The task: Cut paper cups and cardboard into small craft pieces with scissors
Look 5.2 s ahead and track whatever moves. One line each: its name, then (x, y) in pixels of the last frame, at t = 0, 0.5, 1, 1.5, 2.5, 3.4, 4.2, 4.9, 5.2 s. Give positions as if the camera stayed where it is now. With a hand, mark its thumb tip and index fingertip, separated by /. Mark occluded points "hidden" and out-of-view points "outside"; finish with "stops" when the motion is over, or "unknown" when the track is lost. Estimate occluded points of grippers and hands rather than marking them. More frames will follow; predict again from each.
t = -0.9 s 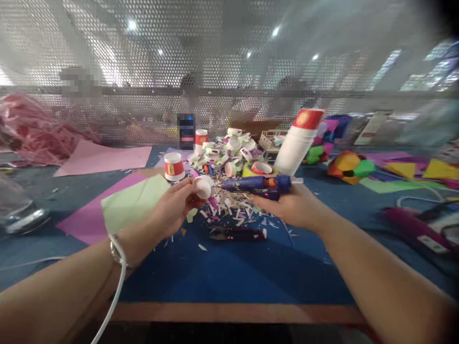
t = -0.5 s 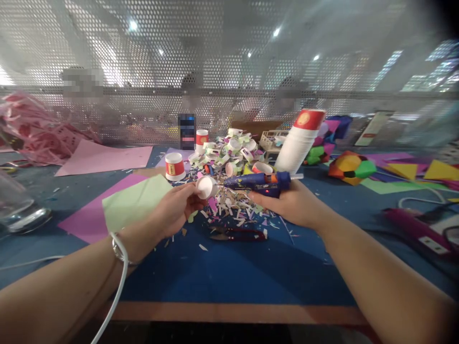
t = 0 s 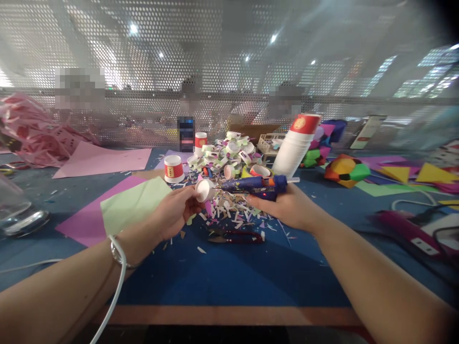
white paper cup base with purple strip: (204, 190) (205, 191) (204, 191) (202, 187) (203, 187) (187, 175) stops
blue hot glue gun: (263, 186) (265, 187) (265, 187) (265, 186) (276, 164) (274, 167) stops
left hand: (202, 193)/(202, 194) (202, 193)/(201, 194) (203, 194)/(204, 193) (197, 186)/(203, 184) (199, 187)/(203, 188) (181, 174)/(185, 172) (180, 172)/(182, 173) stops
right hand: (247, 196)/(246, 190) (249, 195)/(248, 188) (249, 195)/(248, 186) (249, 195)/(246, 187) (273, 172)/(275, 171) (208, 210)/(207, 209) (195, 213)/(194, 216) (196, 219)/(190, 217) (196, 220)/(196, 222)

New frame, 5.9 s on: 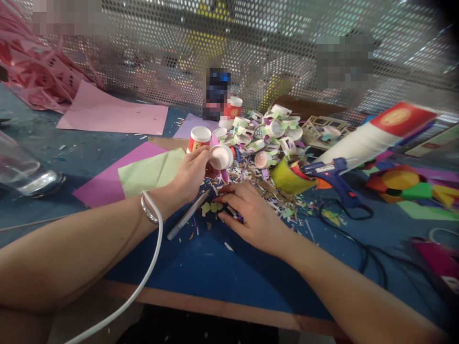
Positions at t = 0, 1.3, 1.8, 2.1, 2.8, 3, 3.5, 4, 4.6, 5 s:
white paper cup base with purple strip: (221, 158) (221, 158) (221, 158) (222, 158) (239, 176) (241, 179) (244, 182) (242, 182) (235, 169) (226, 156)
left hand: (213, 151)/(219, 158) (213, 154)/(221, 154) (214, 152)/(219, 157) (216, 156)/(218, 159) (238, 182)/(235, 175) (238, 187)/(237, 180) (244, 190)/(236, 182) (246, 190)/(238, 185) (238, 174)/(234, 169) (227, 161)/(226, 158)
right hand: (222, 213)/(216, 205) (224, 206)/(221, 200) (222, 205)/(221, 206) (230, 199)/(231, 203) (268, 175)/(267, 176) (265, 176)/(263, 177) (262, 177)/(260, 180) (259, 181)/(258, 182) (271, 169)/(267, 167) (221, 212)/(216, 209)

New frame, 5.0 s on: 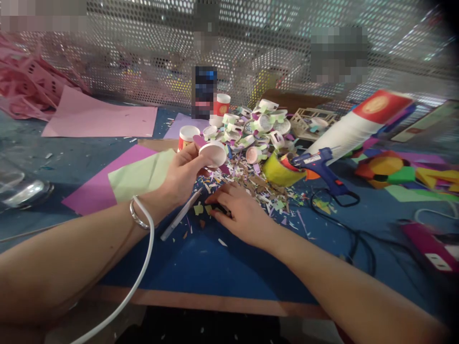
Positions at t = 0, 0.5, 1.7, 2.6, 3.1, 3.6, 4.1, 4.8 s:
white paper cup base with purple strip: (213, 154) (215, 156) (218, 190) (219, 193) (221, 187) (224, 190) (227, 194) (231, 182)
small light green paper piece: (208, 208) (209, 210) (232, 190) (231, 192) (238, 187) (239, 190) (241, 193) (241, 181)
left hand: (215, 159)/(214, 156) (217, 161)/(215, 158) (223, 173)/(226, 182) (226, 180)/(229, 192) (222, 179)/(227, 181) (226, 184)/(231, 186) (226, 189)/(230, 189) (227, 179)/(226, 178)
right hand: (213, 210)/(209, 207) (214, 209)/(212, 211) (237, 198)/(236, 186) (236, 201)/(231, 194) (243, 186)/(245, 178) (243, 189)/(242, 183) (246, 191)/(244, 188) (248, 182)/(247, 184)

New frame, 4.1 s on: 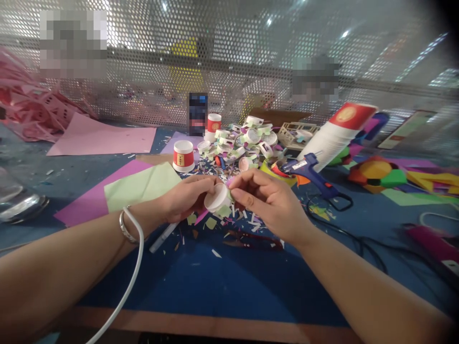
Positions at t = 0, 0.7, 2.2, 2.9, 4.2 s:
white paper cup base with purple strip: (217, 198) (220, 187) (222, 180) (230, 190) (229, 189)
blue hot glue gun: (305, 167) (305, 167) (305, 167) (303, 165) (299, 156)
small light green paper piece: (229, 195) (229, 185) hidden hidden hidden
left hand: (216, 194)/(220, 194) (217, 185)/(216, 184) (223, 185)/(218, 181) (231, 196)/(223, 189) (228, 194)/(224, 191)
right hand: (233, 192)/(232, 191) (234, 184)/(235, 188) (245, 181)/(245, 184) (295, 179)/(310, 169) (296, 181)/(303, 170)

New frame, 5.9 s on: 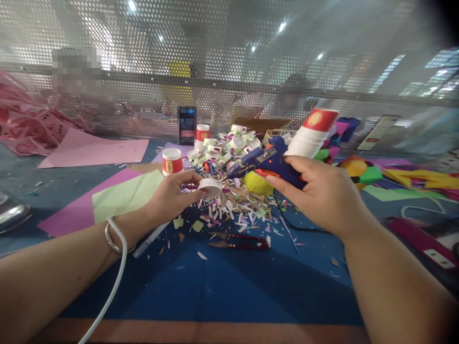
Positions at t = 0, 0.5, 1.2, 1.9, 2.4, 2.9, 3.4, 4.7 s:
white paper cup base with purple strip: (210, 187) (211, 187) (210, 189) (209, 182) (210, 184) (203, 176) (199, 168) (200, 171)
blue hot glue gun: (267, 158) (267, 156) (264, 159) (286, 147) (305, 153) (287, 166) (291, 172) (291, 172)
small light green paper piece: (178, 223) (178, 223) (178, 223) (178, 223) (178, 223) (178, 223) (178, 223) (201, 198)
left hand: (206, 191)/(206, 190) (208, 191)/(206, 189) (216, 193)/(203, 194) (205, 187)/(202, 182) (205, 188)/(201, 183) (201, 179)/(198, 175) (196, 173)/(191, 168) (199, 178)/(198, 171)
right hand: (270, 177)/(273, 165) (268, 178)/(271, 167) (266, 180)/(270, 169) (282, 167)/(295, 158) (300, 169)/(314, 163) (284, 164)/(290, 157) (185, 224)/(185, 221) (206, 204)/(204, 203)

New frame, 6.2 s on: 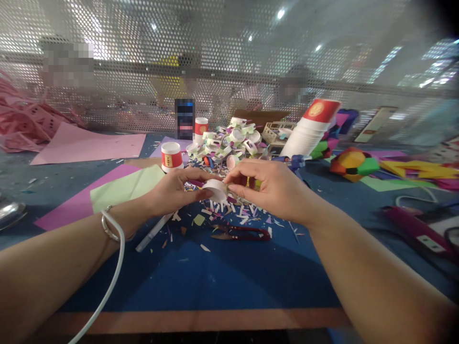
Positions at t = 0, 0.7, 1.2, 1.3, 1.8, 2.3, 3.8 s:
white paper cup base with purple strip: (216, 190) (215, 192) (214, 189) (210, 178) (202, 165) stops
left hand: (214, 194)/(219, 182) (213, 195)/(220, 185) (214, 193)/(218, 181) (210, 184)/(211, 169) (199, 169)/(195, 159) stops
right hand: (233, 188)/(228, 189) (231, 190)/(227, 188) (230, 186)/(226, 180) (233, 181)/(229, 174) (199, 219)/(199, 216) stops

